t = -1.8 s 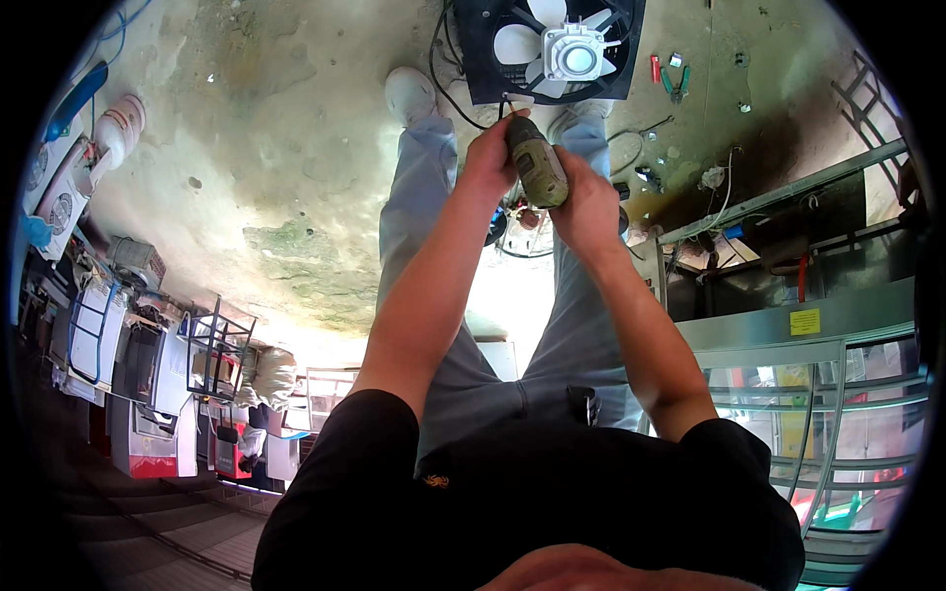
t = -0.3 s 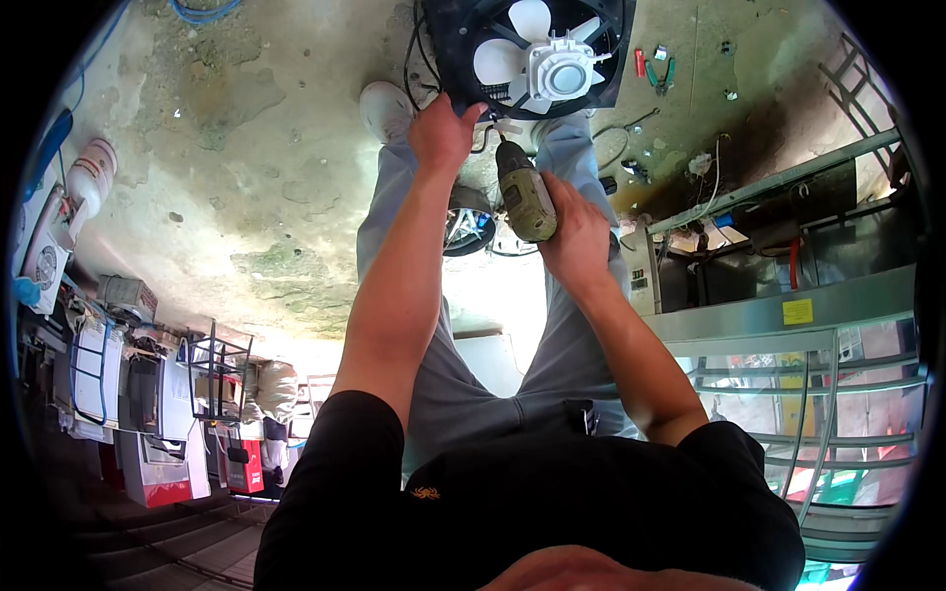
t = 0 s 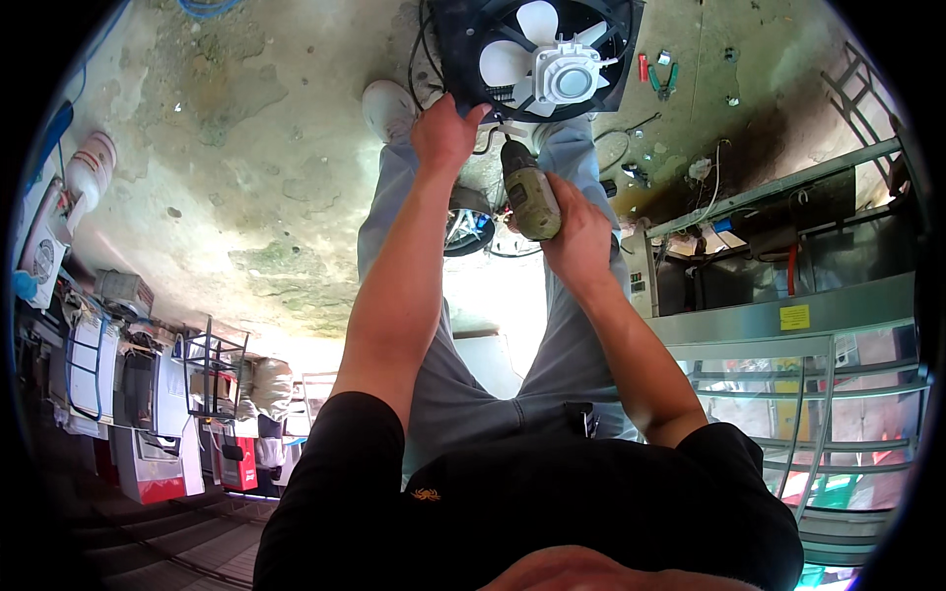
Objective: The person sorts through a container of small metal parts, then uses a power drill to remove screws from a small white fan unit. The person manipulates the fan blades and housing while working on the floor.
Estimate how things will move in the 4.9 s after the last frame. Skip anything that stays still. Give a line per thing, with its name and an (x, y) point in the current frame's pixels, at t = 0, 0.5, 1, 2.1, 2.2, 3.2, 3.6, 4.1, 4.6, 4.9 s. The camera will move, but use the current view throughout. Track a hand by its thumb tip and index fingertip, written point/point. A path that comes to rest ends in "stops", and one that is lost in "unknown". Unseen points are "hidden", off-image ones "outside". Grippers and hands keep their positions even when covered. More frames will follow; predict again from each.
green cordless power drill: (531, 195) (525, 193) (517, 194) (513, 191) (513, 192) (519, 181) (501, 172) (497, 170) (501, 170) (517, 210)
black fan unit with white blades: (544, 59) (543, 61) (539, 63) (532, 61) (529, 61) (530, 63) (524, 60) stops
left hand: (484, 107)/(459, 105) (481, 99)/(454, 114) (479, 101)/(454, 115) (473, 99)/(456, 110) (471, 99)/(454, 110) (470, 95)/(448, 110) (460, 92)/(442, 103) unknown
right hand: (545, 217)/(548, 177) (540, 210)/(543, 176) (529, 210)/(535, 178) (524, 209)/(531, 179) (523, 208)/(531, 179) (534, 205)/(538, 169) (521, 197)/(524, 171) (514, 197)/(519, 175) (499, 196)/(512, 177) (520, 239)/(530, 214)

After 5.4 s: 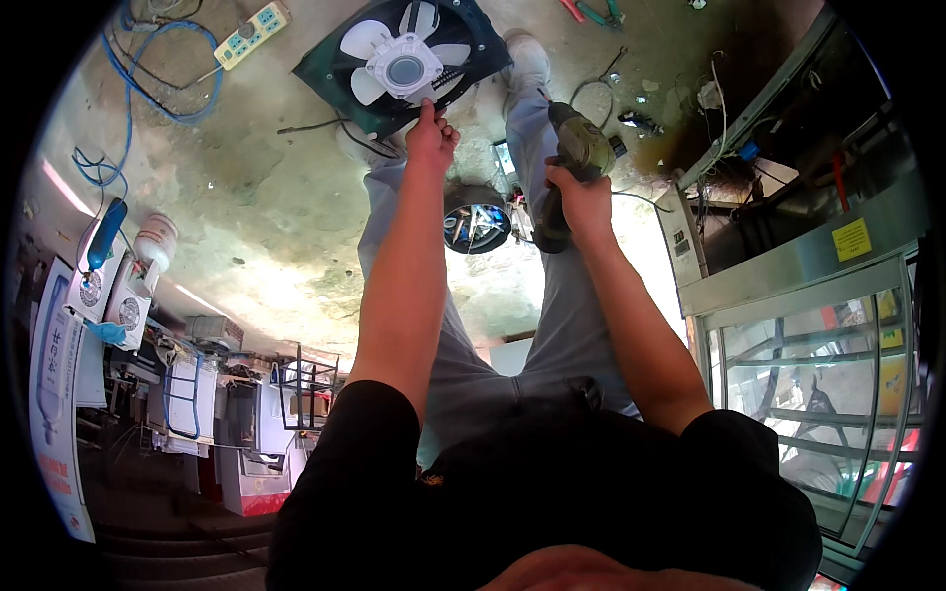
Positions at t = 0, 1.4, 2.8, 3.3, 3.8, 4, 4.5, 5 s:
green cordless power drill: (581, 145) (691, 72) (194, 336) (176, 362) (181, 366) (183, 367) (214, 404) (335, 402)
left hand: (427, 98)/(441, 108) (378, 302)/(382, 292) (395, 397)/(397, 392) (331, 401)/(331, 395) (265, 432)/(265, 427) (263, 442)/(263, 434) (298, 402)/(303, 401) (201, 417)/(202, 413)
right hand: (552, 171)/(549, 165) (679, 122)/(678, 105) (192, 338)/(186, 327) (184, 364)/(181, 357) (204, 370)/(200, 367) (189, 370)/(186, 365) (225, 409)/(223, 404) (332, 403)/(339, 402)

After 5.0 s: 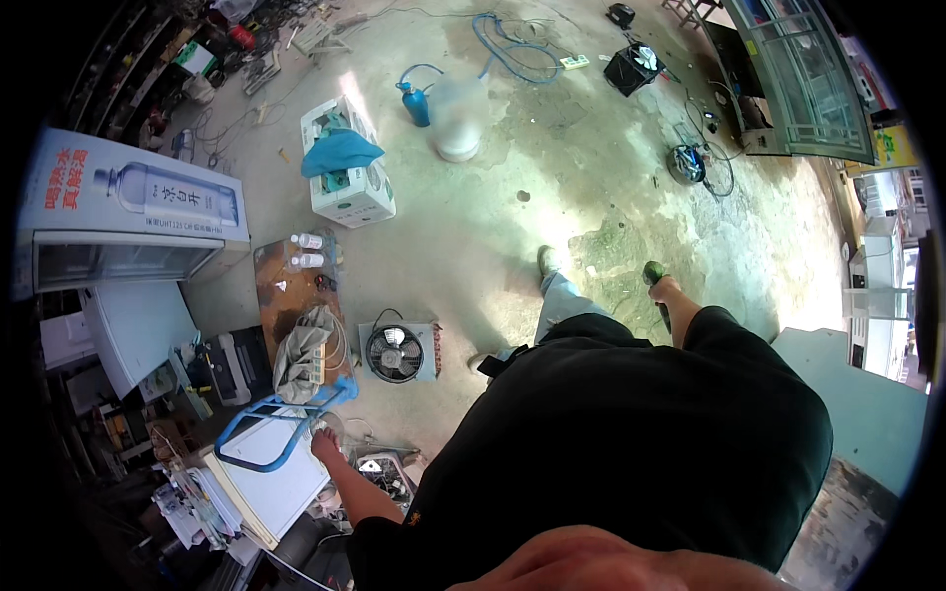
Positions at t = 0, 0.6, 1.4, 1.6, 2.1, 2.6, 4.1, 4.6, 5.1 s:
green cordless power drill: (653, 275) (649, 220) (649, 143) (648, 106) (657, 53) (640, 80) (643, 133) stops
left hand: (313, 430)/(319, 427) (419, 248)/(420, 250) (488, 16)/(485, 22) (482, 29)/(480, 33) (505, 5)/(501, 12) outside outside outside outside
right hand: (646, 294)/(652, 295) (643, 236)/(646, 240) (644, 147)/(647, 157) (645, 110)/(649, 118) (651, 56)/(656, 65) (631, 76)/(638, 89) (642, 136)/(642, 140) (571, 140)/(568, 145) (606, 95)/(607, 106)

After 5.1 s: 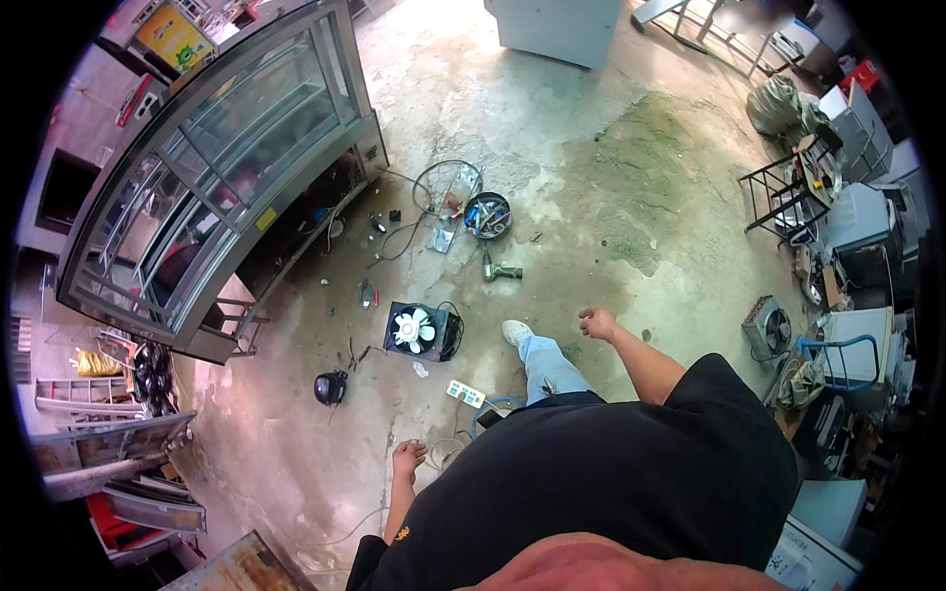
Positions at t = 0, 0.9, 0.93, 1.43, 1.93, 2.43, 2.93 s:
left hand: (414, 441)/(417, 442) (444, 379)/(440, 381) (451, 370)/(447, 372) (576, 255)/(568, 257) (689, 218)/(681, 220) (657, 173)/(652, 177) (725, 136)/(720, 140)
right hand: (582, 326)/(581, 319) (642, 336)/(643, 345) (651, 334)/(652, 342) (649, 472)/(646, 475) (670, 386)/(668, 387) (723, 358)/(720, 360) (798, 225)/(797, 228)

